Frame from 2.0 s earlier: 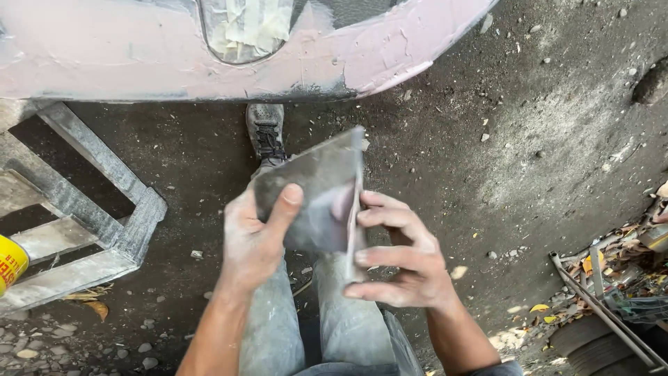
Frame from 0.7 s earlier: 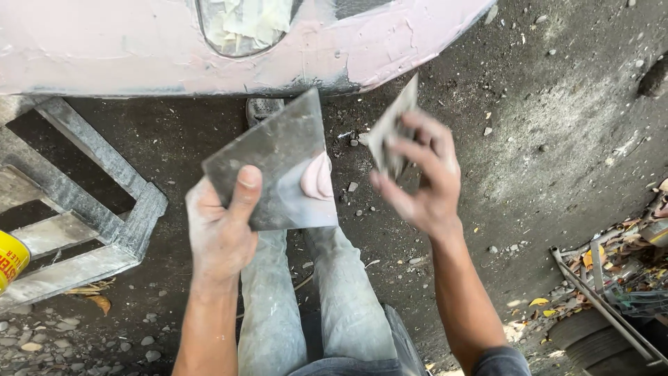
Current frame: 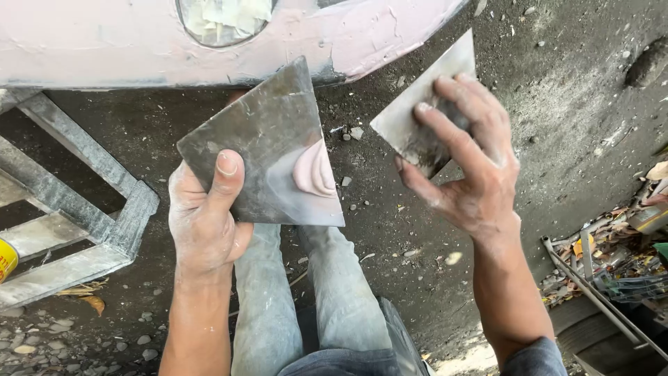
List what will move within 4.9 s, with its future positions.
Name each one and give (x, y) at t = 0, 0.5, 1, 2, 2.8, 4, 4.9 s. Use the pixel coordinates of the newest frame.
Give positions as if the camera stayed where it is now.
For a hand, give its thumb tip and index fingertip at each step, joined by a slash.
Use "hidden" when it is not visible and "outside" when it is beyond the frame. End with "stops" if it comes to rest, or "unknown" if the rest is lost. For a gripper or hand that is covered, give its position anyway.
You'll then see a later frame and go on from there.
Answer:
dark steel putty spreader: (268, 151) (267, 153) (265, 153) (255, 147) (250, 150) (257, 134) (313, 182)
light steel putty spreader: (430, 110) (427, 87) (424, 89) (418, 111) (408, 97) (401, 99) (367, 187)
left hand: (229, 159)/(242, 119) (231, 156)/(243, 109) (231, 160)/(243, 113) (208, 158)/(227, 137) (205, 158)/(222, 139) (214, 147)/(232, 128) (281, 176)/(294, 158)
right hand: (395, 160)/(420, 113) (395, 136)/(421, 90) (393, 138)/(421, 81) (368, 151)/(393, 119) (367, 140)/(387, 108) (357, 135)/(388, 112) (366, 246)/(371, 215)

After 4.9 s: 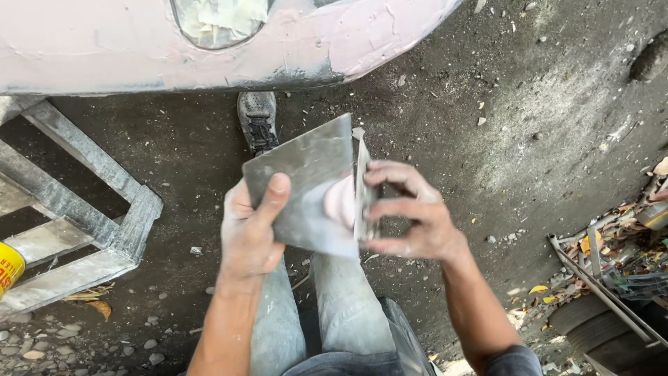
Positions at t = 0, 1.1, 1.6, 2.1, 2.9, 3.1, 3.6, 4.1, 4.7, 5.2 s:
dark steel putty spreader: (310, 188) (393, 208) (450, 289) hidden hidden hidden hidden hidden outside hidden
light steel putty spreader: (365, 191) (400, 232) outside hidden hidden hidden hidden hidden hidden hidden
left hand: (278, 183)/(291, 164) (392, 224)/(397, 182) (405, 291)/(403, 236) unknown
right hand: (365, 250)/(370, 219) (390, 255)/(390, 221) outside unknown

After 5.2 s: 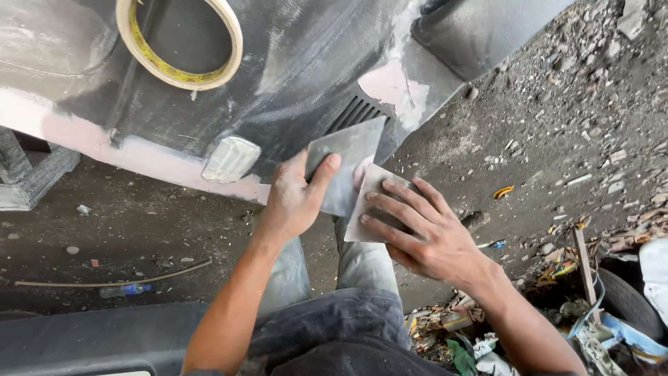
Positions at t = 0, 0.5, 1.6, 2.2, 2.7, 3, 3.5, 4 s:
dark steel putty spreader: (347, 166) (285, 165) (273, 175) (283, 187) (350, 193) (353, 206) (325, 208) (386, 219)
light steel putty spreader: (381, 207) (387, 100) (397, 131) (400, 163) (422, 214) (396, 217) (428, 131) (430, 237)
left hand: (335, 155)/(328, 162) (273, 157)/(277, 157) (262, 169)/(263, 168) (272, 181)/(271, 182) (338, 185)/(343, 191) (348, 202)/(340, 216) (314, 208)/(315, 204) (367, 219)/(375, 213)
right hand: (389, 248)/(365, 219) (377, 144)/(376, 97) (383, 163)/(389, 125) (380, 187)/(396, 153) (412, 259)/(399, 232) (415, 239)/(386, 223) (446, 159)/(416, 148) (444, 284)/(430, 259)

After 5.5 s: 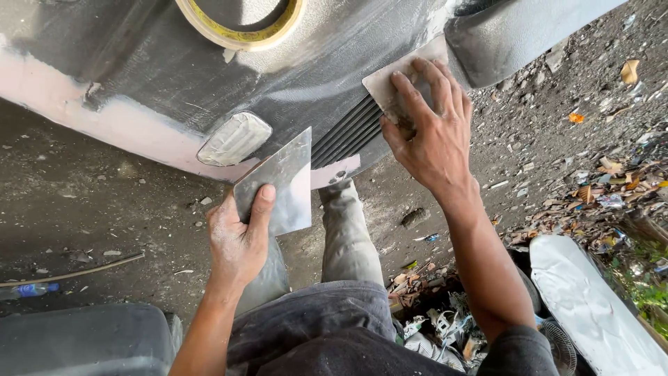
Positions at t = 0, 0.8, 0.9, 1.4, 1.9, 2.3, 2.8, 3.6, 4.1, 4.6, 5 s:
dark steel putty spreader: (279, 188) (269, 160) (269, 148) (273, 145) (270, 144) (275, 144) (280, 143) (286, 146) (396, 203) (350, 205) (337, 209)
light steel putty spreader: (407, 84) (406, 93) (404, 88) (403, 81) (415, 96) (420, 110) (422, 123) (418, 148) (432, 231) (440, 101) (434, 123)
left hand: (269, 190)/(268, 172) (256, 168)/(254, 133) (257, 155)/(258, 124) (266, 153)/(269, 123) (265, 148)/(263, 117) (269, 148)/(261, 117) (277, 147)/(265, 113) (287, 151)/(263, 111) (383, 201)/(382, 197) (332, 207)/(332, 195) (320, 208)/(321, 199)
right hand: (386, 122)/(397, 76) (391, 134)/(397, 90) (388, 130)/(397, 86) (387, 119)/(392, 78) (398, 132)/(402, 94) (403, 143)/(410, 107) (404, 152)/(412, 119) (409, 178)/(411, 151) (432, 282)/(436, 242) (430, 144)/(433, 103) (423, 158)/(424, 122)

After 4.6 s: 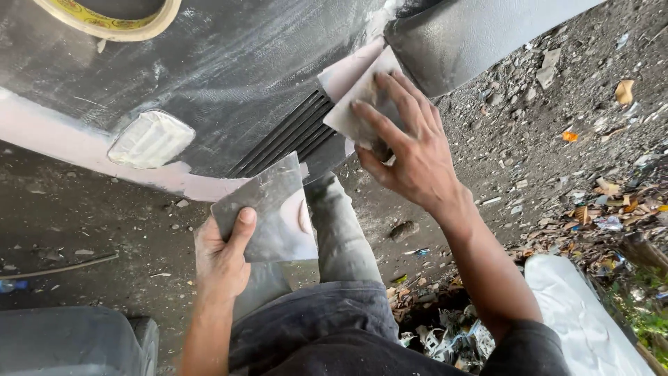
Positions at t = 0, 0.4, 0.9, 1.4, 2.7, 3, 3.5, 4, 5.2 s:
dark steel putty spreader: (271, 214) (256, 217) (287, 230) (367, 238) (299, 270) (370, 310) (478, 191) (450, 176) (539, 69)
light steel putty spreader: (367, 104) (371, 130) (391, 201) (395, 231) (386, 267) (393, 326) (547, 206) (614, 116) outside
left hand: (247, 215)/(253, 202) (233, 216)/(241, 206) (273, 230)/(275, 239) (376, 249)/(375, 224) (287, 277)/(297, 272) (369, 321)/(366, 294) (463, 182)/(463, 186) (431, 169)/(436, 169) (518, 68)/(511, 75)
right hand: (361, 151)/(357, 106) (362, 167)/(359, 128) (380, 228)/(386, 200) (391, 261)/(392, 231) (377, 295)/(369, 273) (378, 332)/(367, 299) (536, 252)/(537, 214) (602, 170)/(583, 128) outside

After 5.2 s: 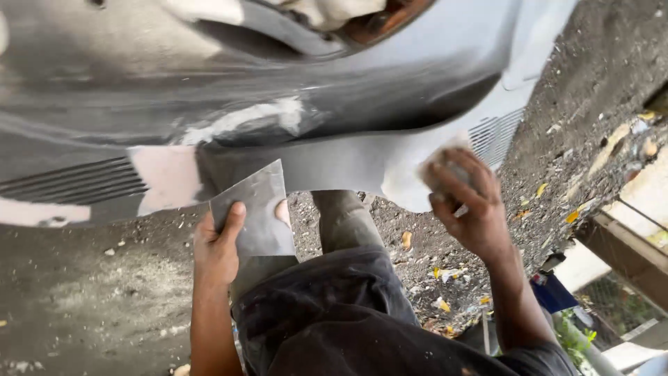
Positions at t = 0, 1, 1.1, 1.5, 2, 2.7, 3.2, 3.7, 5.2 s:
dark steel putty spreader: (257, 212) (417, 260) (422, 265) (437, 205) (440, 198) (433, 208) (390, 294) (384, 323) (429, 284)
light steel putty spreader: (446, 172) (453, 281) (453, 276) (445, 243) (440, 227) (478, 246) (415, 314) (407, 337) (422, 238)
left hand: (239, 207)/(247, 208) (424, 252)/(412, 247) (431, 255)/(419, 252) (447, 200)/(437, 187) (450, 193)/(442, 184) (440, 208)/(430, 194) (385, 297)/(382, 290) (377, 326)/(378, 317) (424, 286)/(431, 282)
right hand: (427, 205)/(427, 179) (442, 307)/(450, 287) (443, 300)/(450, 283) (450, 246)/(443, 245) (447, 229)/(438, 230) (488, 250)/(479, 250) (414, 328)/(413, 311) (408, 350)/(400, 340) (443, 241)/(429, 238)

